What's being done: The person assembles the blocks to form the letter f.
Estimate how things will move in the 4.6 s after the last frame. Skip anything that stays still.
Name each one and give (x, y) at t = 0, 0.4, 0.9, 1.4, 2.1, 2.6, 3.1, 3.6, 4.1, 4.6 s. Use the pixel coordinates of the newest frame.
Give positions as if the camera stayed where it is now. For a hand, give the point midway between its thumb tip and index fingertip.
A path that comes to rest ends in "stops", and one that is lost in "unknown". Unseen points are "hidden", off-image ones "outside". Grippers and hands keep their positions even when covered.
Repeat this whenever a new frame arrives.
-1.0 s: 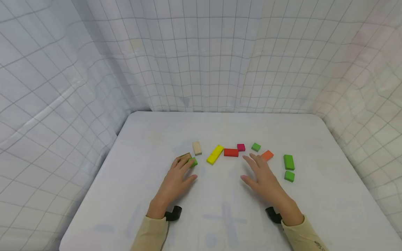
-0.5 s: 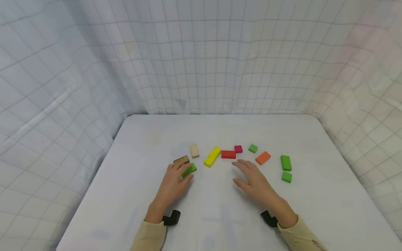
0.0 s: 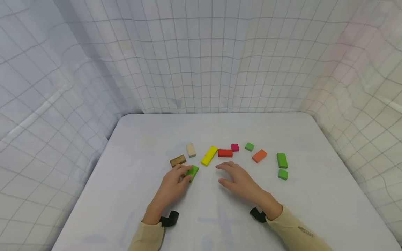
green rectangular block: (192, 174) (192, 174) (193, 178) (195, 178) (202, 183) (212, 194) (216, 198) stops
left hand: (186, 173) (185, 173) (186, 177) (188, 178) (195, 183) (204, 196) (207, 199) stops
right hand: (211, 175) (197, 176) (192, 179) (191, 181) (197, 185) (208, 196) (211, 200) (211, 200) (212, 197) (219, 170)

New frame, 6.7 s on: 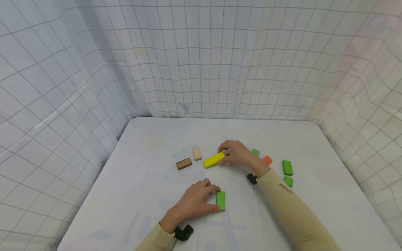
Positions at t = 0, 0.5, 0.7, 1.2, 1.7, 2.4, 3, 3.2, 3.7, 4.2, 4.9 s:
long yellow block: (214, 160) (212, 158) (212, 159) (219, 160) (223, 169) (221, 179) stops
left hand: (215, 200) (212, 196) (212, 195) (210, 195) (210, 194) (211, 191) (211, 190) (211, 189) (211, 187) (212, 188) (215, 189)
right hand: (212, 158) (209, 153) (209, 152) (214, 149) (216, 158) (212, 170) (213, 177) stops

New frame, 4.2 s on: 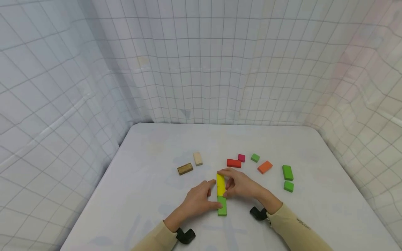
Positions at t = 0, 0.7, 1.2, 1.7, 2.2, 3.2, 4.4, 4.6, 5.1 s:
right hand: (213, 183) (214, 183) (214, 182) (218, 176) (223, 164) (228, 165) (231, 167) (231, 166) (229, 162)

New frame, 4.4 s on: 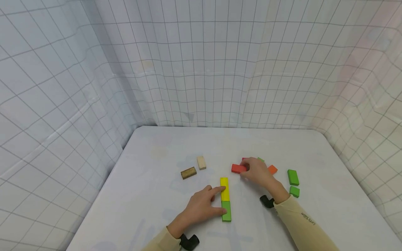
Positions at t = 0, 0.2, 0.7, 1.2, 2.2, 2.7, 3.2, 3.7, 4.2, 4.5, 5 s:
red rectangular block: (239, 169) (239, 168) (239, 166) (239, 166) (233, 164) (229, 164) (226, 168) (224, 170) stops
right hand: (235, 171) (235, 170) (233, 165) (233, 163) (228, 159) (223, 159) (219, 162) (216, 166) (214, 169) stops

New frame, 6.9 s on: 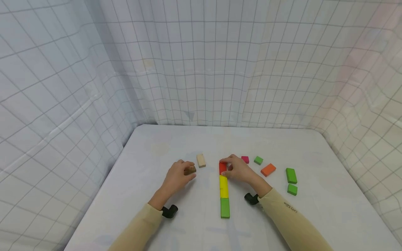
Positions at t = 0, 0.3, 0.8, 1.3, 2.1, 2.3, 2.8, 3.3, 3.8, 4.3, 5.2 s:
brown wooden block: (190, 170) (189, 170) (190, 170) (192, 167) (206, 165) (208, 165) (212, 163) stops
pale beige wooden block: (201, 160) (201, 160) (201, 160) (201, 160) (206, 157) (207, 156) (210, 153) stops
left hand: (189, 170) (185, 168) (185, 170) (188, 168) (201, 166) (204, 165) (207, 163) stops

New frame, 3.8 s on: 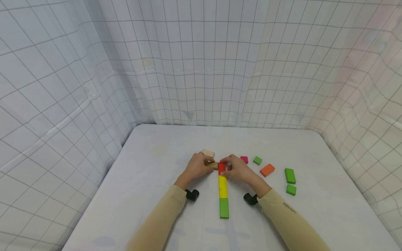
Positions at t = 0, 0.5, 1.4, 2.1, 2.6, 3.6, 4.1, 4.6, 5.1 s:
pale beige wooden block: (209, 153) (209, 153) (209, 153) (209, 153) (209, 153) (208, 153) (213, 151) (219, 150) (226, 153)
right hand: (214, 168) (214, 169) (214, 168) (214, 155) (206, 153) (204, 154) (209, 152) (215, 151) (221, 153)

